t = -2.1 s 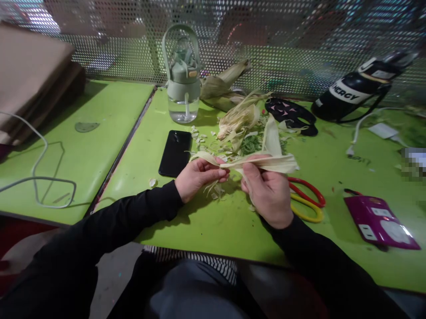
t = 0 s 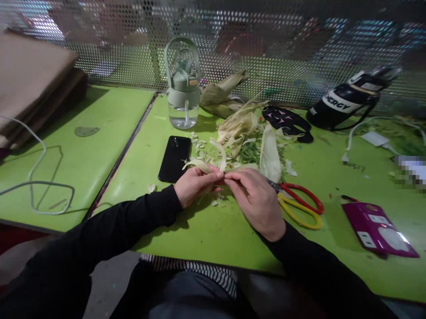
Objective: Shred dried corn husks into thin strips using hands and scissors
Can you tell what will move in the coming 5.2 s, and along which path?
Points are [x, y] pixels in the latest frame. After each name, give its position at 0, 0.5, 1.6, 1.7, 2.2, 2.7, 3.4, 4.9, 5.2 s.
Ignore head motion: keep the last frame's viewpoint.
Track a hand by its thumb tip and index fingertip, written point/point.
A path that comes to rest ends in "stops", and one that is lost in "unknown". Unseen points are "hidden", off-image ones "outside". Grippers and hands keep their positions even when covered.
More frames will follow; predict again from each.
knotted corn husk strips: [222, 173] [221, 172] [222, 175] [222, 176] [226, 176] [224, 174] [222, 178] [227, 184] [225, 186]
left hand: [227, 172]/[221, 174] [225, 176]/[224, 169] [219, 178]/[217, 177] [221, 179]/[220, 177] [226, 184]/[225, 179] [225, 182]/[223, 175] [221, 184]/[218, 183] [229, 193]/[221, 188] [230, 199]/[219, 190]
right hand: [228, 180]/[223, 178] [224, 175]/[227, 174] [224, 180]/[223, 177] [223, 181]/[222, 179] [229, 173]/[228, 172] [225, 175]/[227, 175] [225, 176]/[226, 178] [225, 181]/[232, 184] [224, 182]/[231, 186]

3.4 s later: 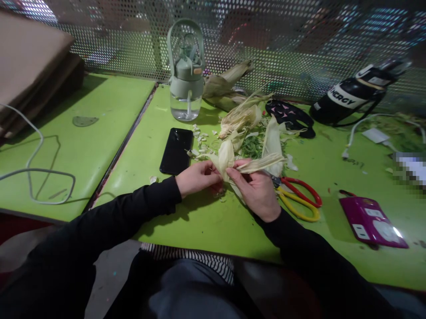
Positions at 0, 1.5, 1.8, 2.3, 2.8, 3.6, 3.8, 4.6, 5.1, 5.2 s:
knotted corn husk strips: [225, 171] [229, 177] [228, 179] [227, 178] [225, 176] [223, 169] [225, 169] [234, 175] [234, 180] [234, 179]
left hand: [223, 177]/[220, 176] [232, 186]/[223, 181] [232, 191]/[221, 183] [229, 192]/[225, 185] [225, 181]/[221, 181] [226, 178]/[219, 173] [235, 181]/[227, 176] [229, 179]/[224, 180] [233, 187]/[229, 186] [234, 186]/[229, 185]
right hand: [228, 169]/[228, 172] [227, 174]/[235, 178] [226, 175]/[233, 179] [228, 178]/[232, 181] [225, 170]/[231, 169] [226, 176]/[220, 171] [229, 174]/[226, 173] [235, 164]/[238, 174] [237, 164]/[233, 170] [242, 162]/[236, 168]

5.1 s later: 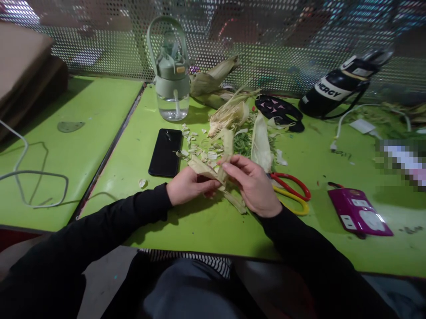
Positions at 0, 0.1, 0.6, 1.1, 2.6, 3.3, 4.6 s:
knotted corn husk strips: [222, 178] [222, 177] [220, 185] [217, 175] [216, 171] [221, 168] [222, 168]
left hand: [221, 185]/[217, 185] [222, 184]/[218, 184] [224, 186]/[218, 188] [216, 178]/[217, 174] [220, 178]/[212, 178] [212, 176]/[205, 175] [224, 188]/[219, 158]
right hand: [223, 162]/[221, 168] [227, 160]/[223, 166] [224, 176]/[214, 175] [221, 177]/[218, 177] [216, 179]/[213, 168] [225, 169]/[226, 168] [225, 160]/[215, 166]

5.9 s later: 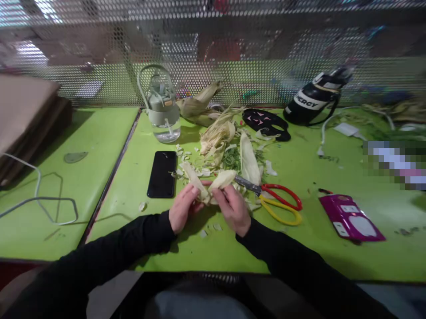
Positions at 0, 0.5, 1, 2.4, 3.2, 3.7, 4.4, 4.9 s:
knotted corn husk strips: [208, 190] [212, 179] [212, 181] [204, 183] [209, 197] [208, 197] [207, 188] [205, 186]
left hand: [199, 187]/[209, 185] [205, 188]/[211, 176] [208, 185]/[206, 195] [214, 195]/[214, 185] [211, 200]/[211, 205] [211, 199]/[211, 202] [210, 196]/[207, 193] [213, 192]/[203, 190]
right hand: [214, 189]/[205, 187] [221, 172]/[222, 179] [222, 174]/[221, 178] [208, 183]/[208, 182] [215, 199]/[208, 195] [214, 198]/[207, 195] [213, 188]/[209, 189] [216, 181]/[212, 171]

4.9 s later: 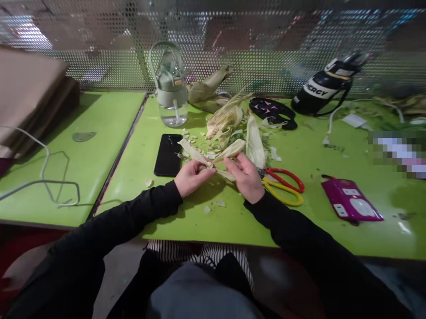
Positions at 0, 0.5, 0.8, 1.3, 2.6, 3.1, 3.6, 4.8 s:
knotted corn husk strips: [213, 163] [214, 164] [216, 166] [212, 161] [212, 167] [212, 167] [216, 172] [217, 174]
left hand: [222, 167]/[211, 168] [221, 166]/[216, 175] [220, 167]/[215, 178] [216, 162]/[210, 174] [213, 160]/[218, 162] [211, 161]/[207, 175] [209, 165]/[207, 176] [218, 181]/[217, 176]
right hand: [225, 157]/[220, 150] [217, 164]/[216, 167] [222, 159]/[223, 167] [213, 170]/[216, 173] [209, 175]/[211, 176] [211, 174]/[214, 167] [225, 162]/[226, 173] [217, 165]/[221, 163]

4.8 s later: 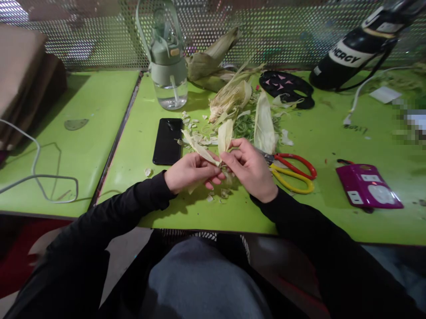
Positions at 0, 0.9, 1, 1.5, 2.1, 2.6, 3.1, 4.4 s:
knotted corn husk strips: [220, 162] [220, 170] [221, 166] [213, 150] [213, 150] [220, 159] [221, 164] [217, 155]
left hand: [221, 171]/[221, 165] [227, 176]/[224, 183] [221, 160]/[228, 167] [216, 153]/[216, 146] [215, 150]/[215, 146] [224, 166]/[222, 160] [224, 171]/[223, 170] [219, 160]/[215, 154]
right hand: [221, 152]/[225, 150] [216, 157]/[213, 157] [231, 145]/[227, 145] [210, 171]/[222, 182] [208, 185]/[222, 196] [223, 148]/[224, 155] [222, 153]/[223, 163] [219, 161]/[223, 162]

